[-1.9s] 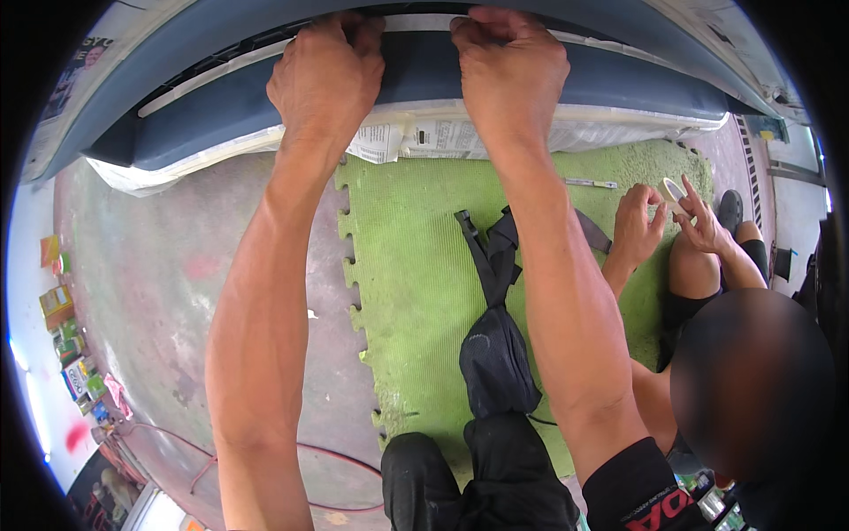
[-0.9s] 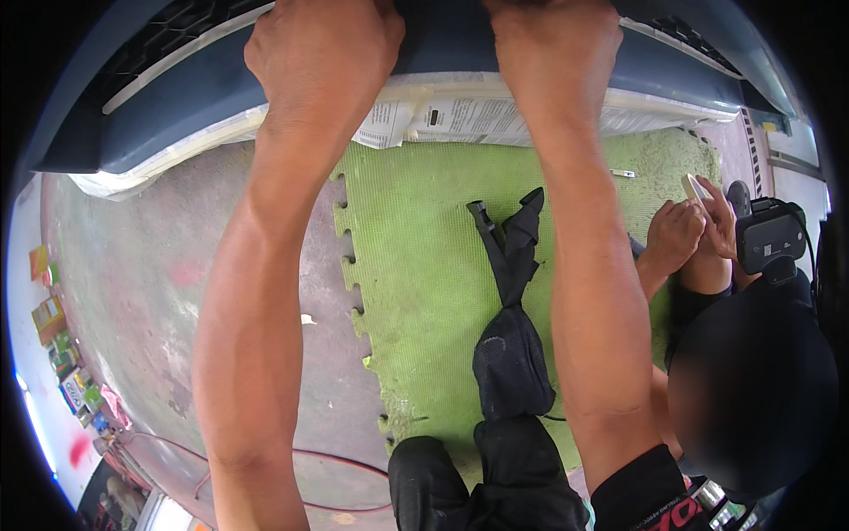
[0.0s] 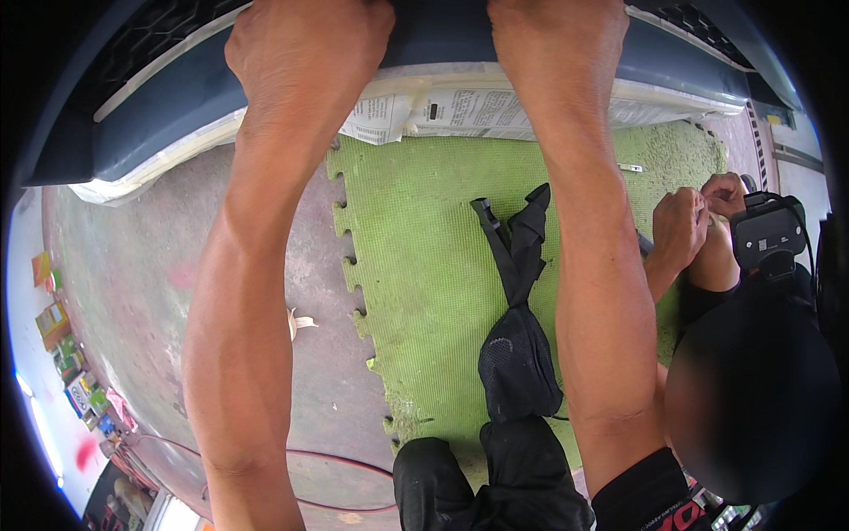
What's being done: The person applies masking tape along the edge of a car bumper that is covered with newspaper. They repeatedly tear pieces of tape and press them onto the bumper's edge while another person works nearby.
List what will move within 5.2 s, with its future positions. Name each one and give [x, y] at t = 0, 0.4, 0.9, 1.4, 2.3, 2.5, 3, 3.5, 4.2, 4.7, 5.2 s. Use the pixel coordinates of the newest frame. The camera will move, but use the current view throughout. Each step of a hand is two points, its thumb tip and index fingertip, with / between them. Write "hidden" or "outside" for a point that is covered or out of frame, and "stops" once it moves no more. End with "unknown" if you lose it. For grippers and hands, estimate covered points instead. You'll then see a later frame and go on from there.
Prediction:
left hand: outside outside outside outside outside outside outside [298, 0]/outside outside outside outside
right hand: outside outside outside [427, 280]/[439, 276] [417, 276]/[431, 277] [416, 277]/[427, 275] [417, 276]/[428, 277] [419, 273]/[430, 276] [420, 272]/[432, 275] [441, 252]/[450, 249] [504, 42]/[500, 2]

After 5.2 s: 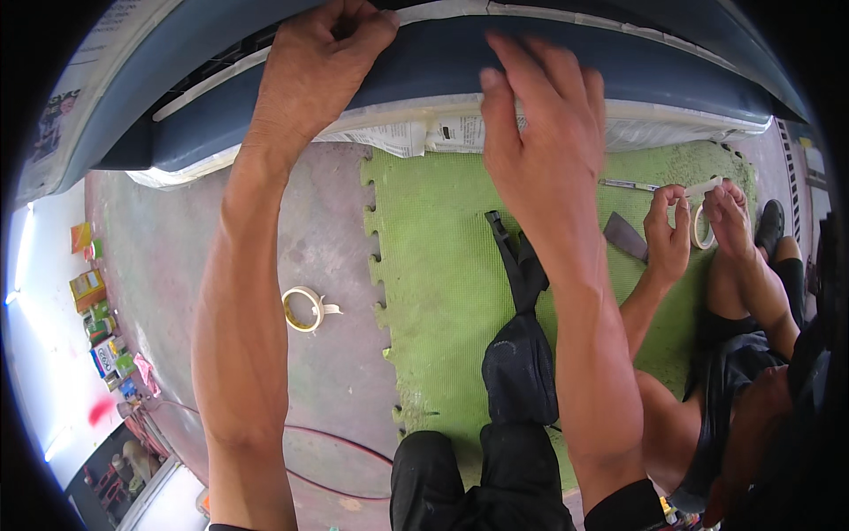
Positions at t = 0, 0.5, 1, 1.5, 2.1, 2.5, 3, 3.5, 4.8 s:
masking tape strip: [431, 11] hidden hidden hidden hidden hidden [357, 23] hidden [367, 20]
left hand: [377, 19]/[367, 25] [377, 13]/[365, 26] [379, 13]/[373, 22] [364, 8]/[358, 15] [352, 15]/[349, 20] [358, 17]/[352, 22] [351, 34]/[334, 30] [370, 22]/[355, 28] [352, 58]/[344, 43]
right hand: [494, 74]/[490, 37] [454, 65]/[466, 22] [455, 66]/[463, 24] [449, 66]/[457, 23] [438, 65]/[450, 25] [426, 68]/[438, 28] [417, 65]/[433, 24] [423, 67]/[437, 25] [420, 60]/[420, 19]

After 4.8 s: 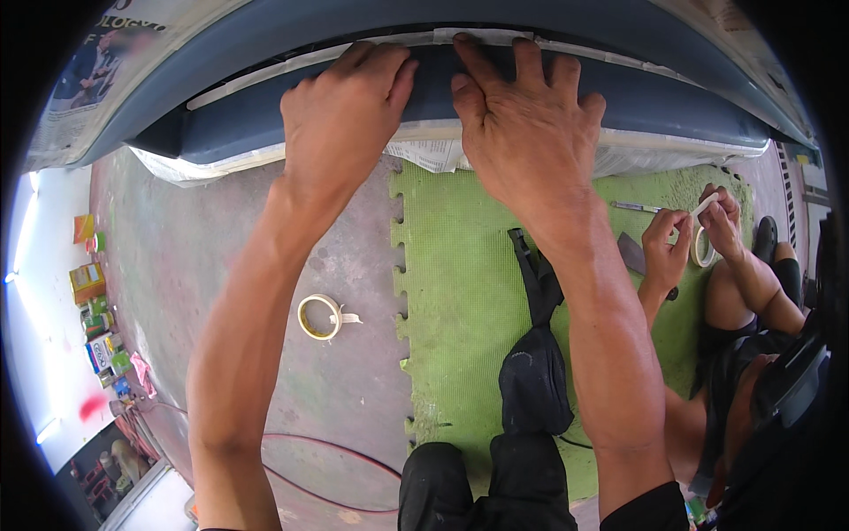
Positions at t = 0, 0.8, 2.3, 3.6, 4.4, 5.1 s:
masking tape strip: [424, 38] [453, 37] [465, 30] [586, 91] [581, 205] [570, 264]
left hand: [408, 73]/[400, 57] [412, 134]/[393, 136] [371, 354]/[347, 347] [356, 347]/[335, 341] [356, 350]/[335, 343] [352, 358]/[332, 349]
right hand: [472, 83]/[472, 45] [496, 89]/[499, 47] [495, 41]/[477, 30] [573, 164]/[591, 156] [556, 57]/[552, 73] [585, 244]/[586, 228]

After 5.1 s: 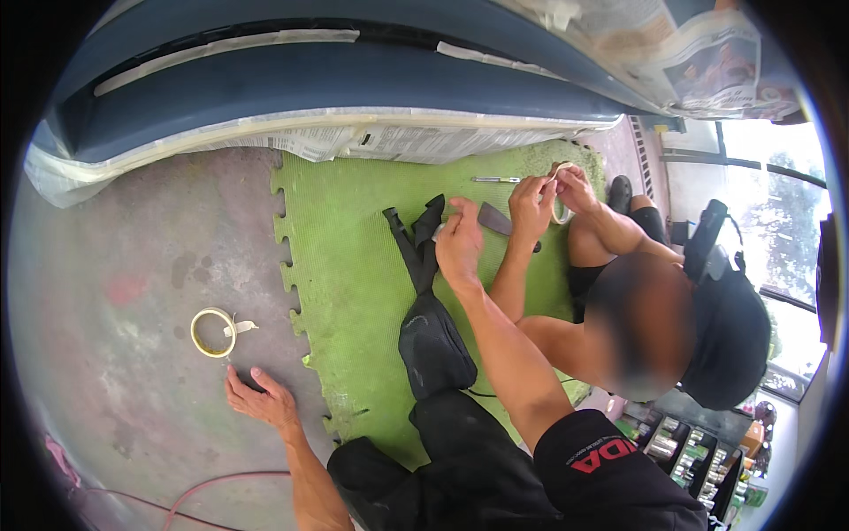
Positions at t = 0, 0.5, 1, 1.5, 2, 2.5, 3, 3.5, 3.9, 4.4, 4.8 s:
masking tape strip: [439, 231] hidden hidden hidden hidden hidden hidden hidden hidden hidden [449, 192]
short masking tape strip: [464, 52] [464, 52] [464, 52] [464, 52] [464, 52] [464, 52] [464, 52] [486, 56] [487, 57] [394, 221] [280, 293]
left hand: [250, 371]/[227, 368] [422, 75]/[393, 57] [438, 80]/[401, 43] [397, 93]/[384, 65] [361, 104]/[364, 92] [408, 81]/[400, 51] [439, 51]/[414, 41] [444, 51]/[424, 53] [438, 54]/[424, 55] [385, 241]/[366, 263] [314, 310]/[306, 316]
right hand: [449, 212]/[448, 199] [437, 218]/[437, 206] [438, 216]/[437, 207] [439, 217]/[438, 207] [439, 218]/[439, 208] [437, 220]/[437, 208] [435, 223]/[435, 208] [434, 221]/[435, 208] [434, 223]/[436, 208] [434, 222]/[436, 206] [474, 168]/[477, 143]

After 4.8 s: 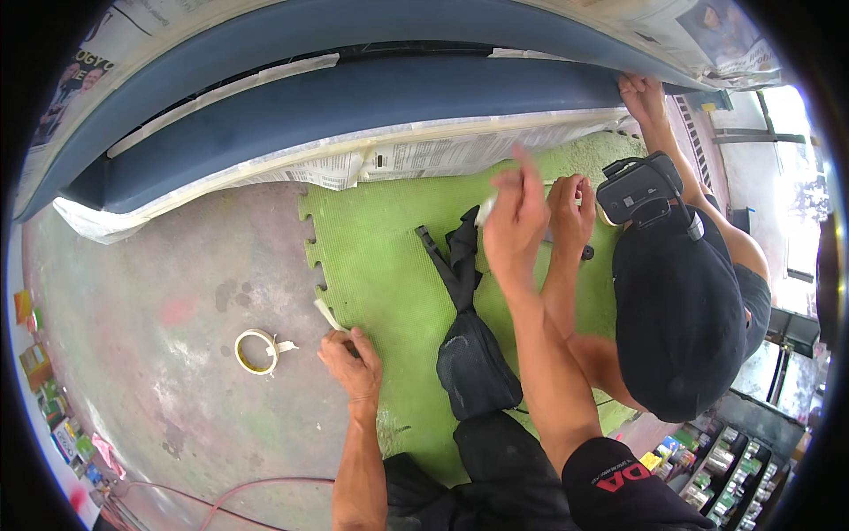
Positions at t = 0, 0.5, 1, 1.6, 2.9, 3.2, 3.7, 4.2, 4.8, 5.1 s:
masking tape strip: [486, 210] [452, 114] [472, 94] [433, 323] hidden hidden hidden hidden hidden hidden
short masking tape strip: [326, 313] [337, 311] [348, 307] [342, 304] hidden [352, 301] stops
left hand: [361, 330]/[352, 336] [368, 330]/[355, 330] [367, 328]/[355, 332] [369, 332]/[360, 325] [529, 48]/[524, 27] [479, 61]/[471, 56] [443, 80]/[413, 82] [429, 72]/[397, 72] [375, 503]/[373, 504] [396, 491]/[397, 489]
right hand: [511, 180]/[513, 151] [473, 82]/[492, 66] [478, 69]/[486, 64] [435, 280]/[438, 318] [478, 269]/[483, 281] [488, 254]/[491, 259] [597, 47]/[599, 59] [588, 46]/[597, 61] [484, 207]/[479, 206] [509, 323]/[505, 309]

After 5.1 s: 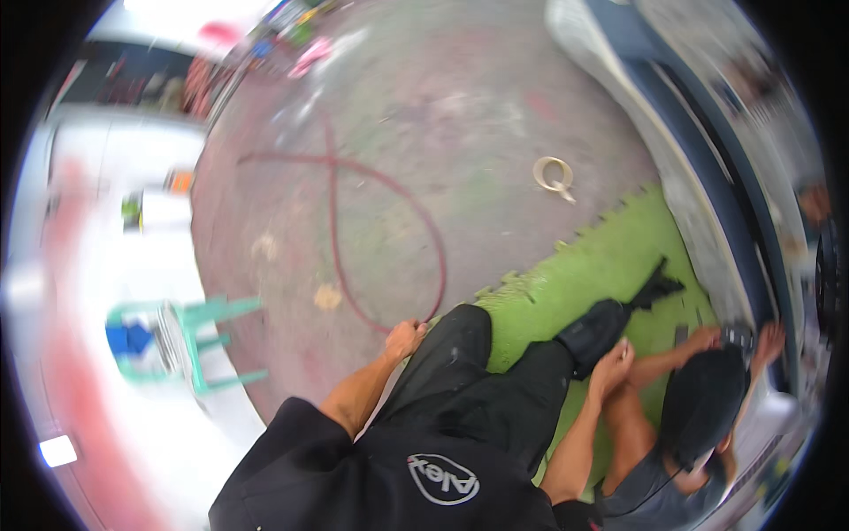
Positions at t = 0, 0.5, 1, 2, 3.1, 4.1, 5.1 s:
left hand: [424, 328]/[419, 330] [428, 335]/[423, 334] [444, 316]/[441, 312] [489, 286]/[479, 268] unknown
right hand: [624, 341]/[626, 338] [593, 344]/[594, 338] [582, 412]/[580, 413] [636, 332]/[652, 323] [705, 179]/[723, 192] [726, 195]/[721, 219] [673, 232]/[662, 248]

